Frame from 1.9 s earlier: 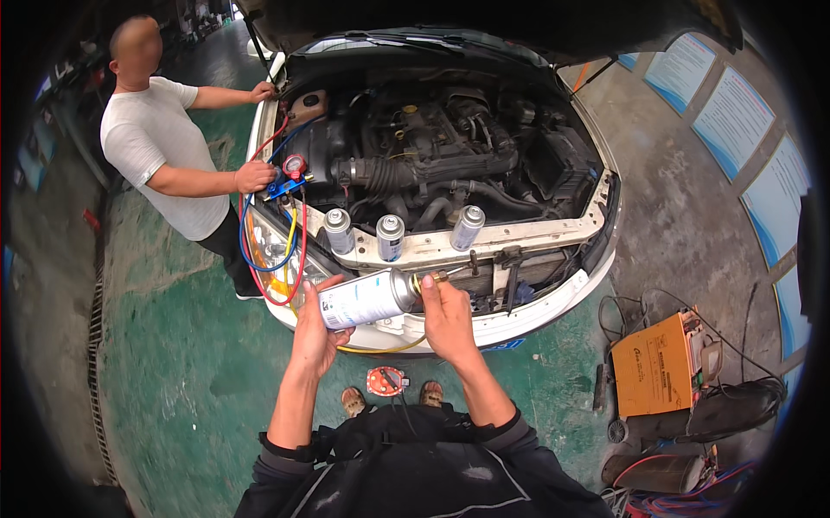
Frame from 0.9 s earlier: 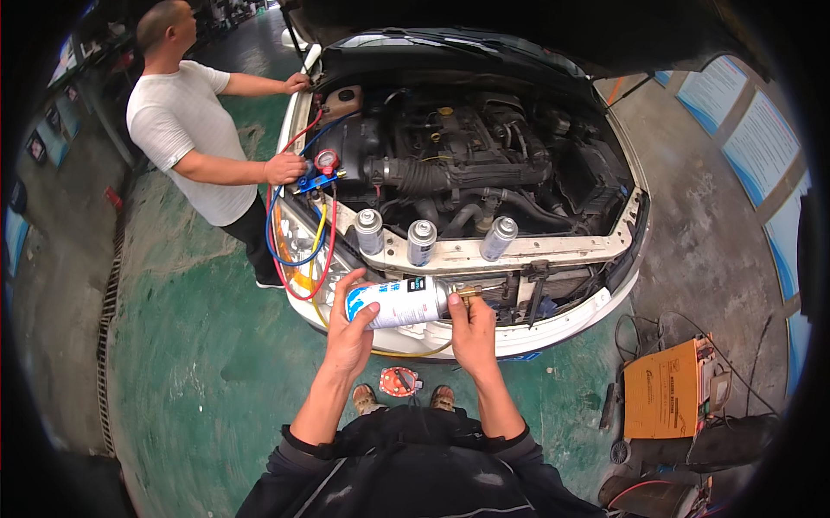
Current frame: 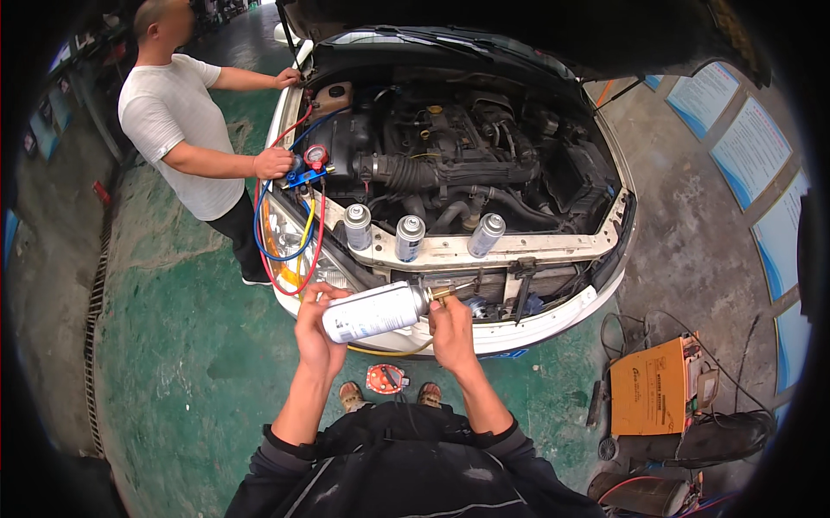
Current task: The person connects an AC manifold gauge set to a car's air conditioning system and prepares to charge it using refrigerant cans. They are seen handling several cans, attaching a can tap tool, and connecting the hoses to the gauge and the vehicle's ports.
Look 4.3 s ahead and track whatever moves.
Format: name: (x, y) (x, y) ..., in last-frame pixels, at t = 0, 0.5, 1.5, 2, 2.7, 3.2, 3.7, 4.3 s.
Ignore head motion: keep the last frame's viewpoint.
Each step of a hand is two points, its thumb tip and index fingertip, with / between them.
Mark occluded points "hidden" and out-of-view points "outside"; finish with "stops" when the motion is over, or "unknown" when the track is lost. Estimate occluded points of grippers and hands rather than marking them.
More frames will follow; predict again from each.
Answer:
white and blue refrigerant can: (373, 312) (375, 313) (375, 313) (391, 300) (377, 283) (375, 276) (368, 280) (357, 279)
brass T-handle can tap on yellow hose: (441, 293) (446, 295) (441, 293) (465, 281) (455, 263) (458, 249) (444, 258) (434, 256)
left hand: (325, 295)/(336, 288) (325, 307)/(330, 294) (339, 309)/(357, 307) (353, 303)/(367, 298) (347, 299)/(345, 274) (315, 269)/(341, 262) (360, 304)/(328, 260) (324, 285)/(327, 269)
right hand: (430, 296)/(431, 315) (437, 296)/(435, 320) (442, 286)/(441, 316) (459, 274)/(458, 304) (452, 259)/(446, 286) (453, 242)/(447, 273) (440, 248)/(435, 275) (426, 255)/(409, 261)

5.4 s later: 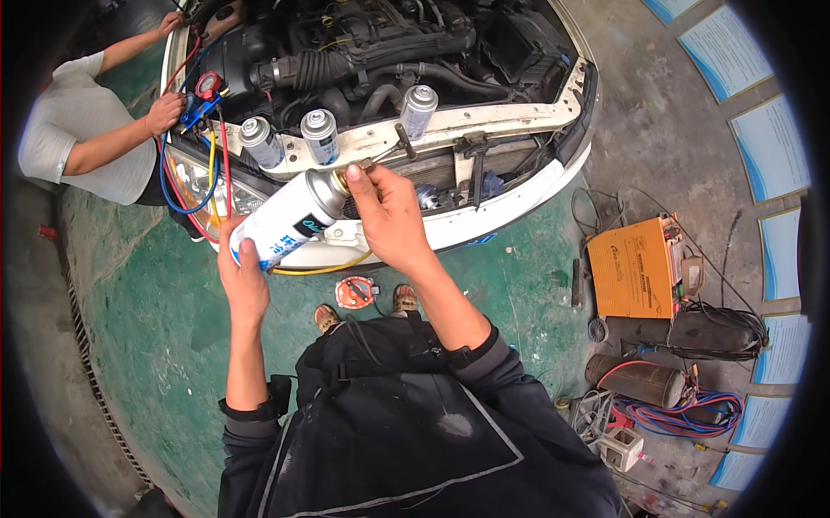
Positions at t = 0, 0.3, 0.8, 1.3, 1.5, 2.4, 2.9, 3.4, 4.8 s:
white and blue refrigerant can: (288, 220) (282, 231) (294, 223) (285, 224) (284, 232) (283, 233) (293, 279) (282, 283) (290, 294)
brass T-handle can tap on yellow hose: (362, 167) (350, 183) (355, 172) (351, 174) (334, 187) (358, 179) (301, 253) (326, 269) (345, 281)
left hand: (247, 239)/(249, 220) (291, 263)/(237, 229) (247, 230)/(266, 237) (241, 231)/(256, 228) (240, 228)/(268, 235) (272, 253)/(240, 238) (320, 294)/(300, 256) (317, 285)/(303, 258) (324, 303)/(320, 274)
right hand: (351, 167)/(347, 192) (351, 171)/(361, 203) (341, 170)/(332, 185) (341, 172)/(338, 195) (322, 190)/(318, 189) (351, 177)/(357, 217) (310, 259)/(319, 219) (343, 232)/(337, 241) (363, 272)/(362, 264)

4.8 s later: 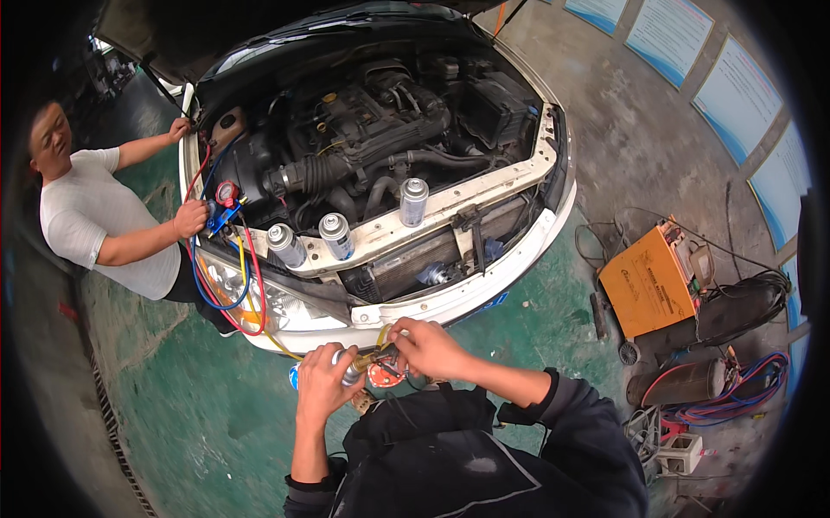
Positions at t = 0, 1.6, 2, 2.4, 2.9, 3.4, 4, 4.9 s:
white and blue refrigerant can: (331, 370) (315, 378) (294, 390) (283, 385) (304, 346) (334, 318) (313, 320) (298, 330)
brass T-handle can tap on yellow hose: (377, 354) (364, 351) (338, 366) (321, 364) (344, 325) (377, 296) (356, 305) (335, 305)
left hand: (361, 375)/(355, 351) (355, 380)/(343, 354) (333, 391)/(319, 368) (321, 391)/(315, 362) (335, 350)/(330, 324) (365, 323)/(362, 296) (344, 328)/(348, 300) (331, 333)/(332, 308)
right hand: (391, 344)/(389, 338) (377, 343)/(371, 325) (348, 363)/(350, 351) (331, 368)/(333, 347) (345, 313)/(344, 297) (382, 281)/(378, 275) (357, 292)/(357, 303) (351, 304)/(338, 279)

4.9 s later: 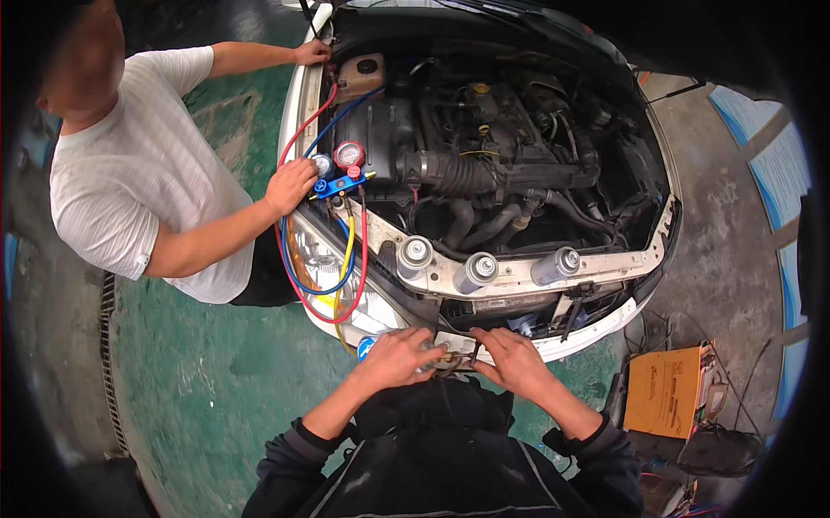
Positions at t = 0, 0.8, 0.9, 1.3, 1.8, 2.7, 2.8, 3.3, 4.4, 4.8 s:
right hand: (474, 361)/(473, 332) (474, 335)/(466, 330) (476, 338)/(476, 316) (468, 343)/(464, 335) (470, 352)/(472, 326) (472, 355)/(476, 329) (469, 350)/(475, 332) (468, 359)/(471, 331) (458, 359)/(450, 334) (474, 330)/(478, 303)

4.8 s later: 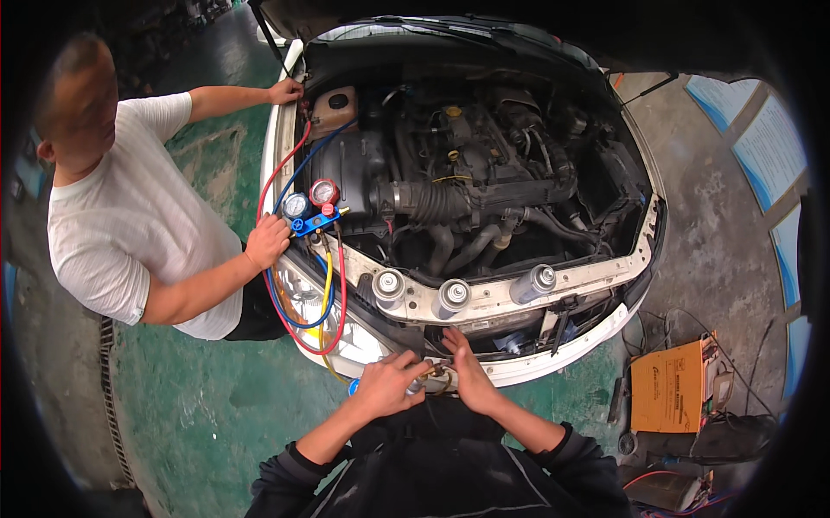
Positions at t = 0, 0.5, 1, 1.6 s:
right hand: (448, 355)/(453, 328) (464, 367)/(466, 331) (475, 348)/(457, 326) (439, 376)/(429, 334)

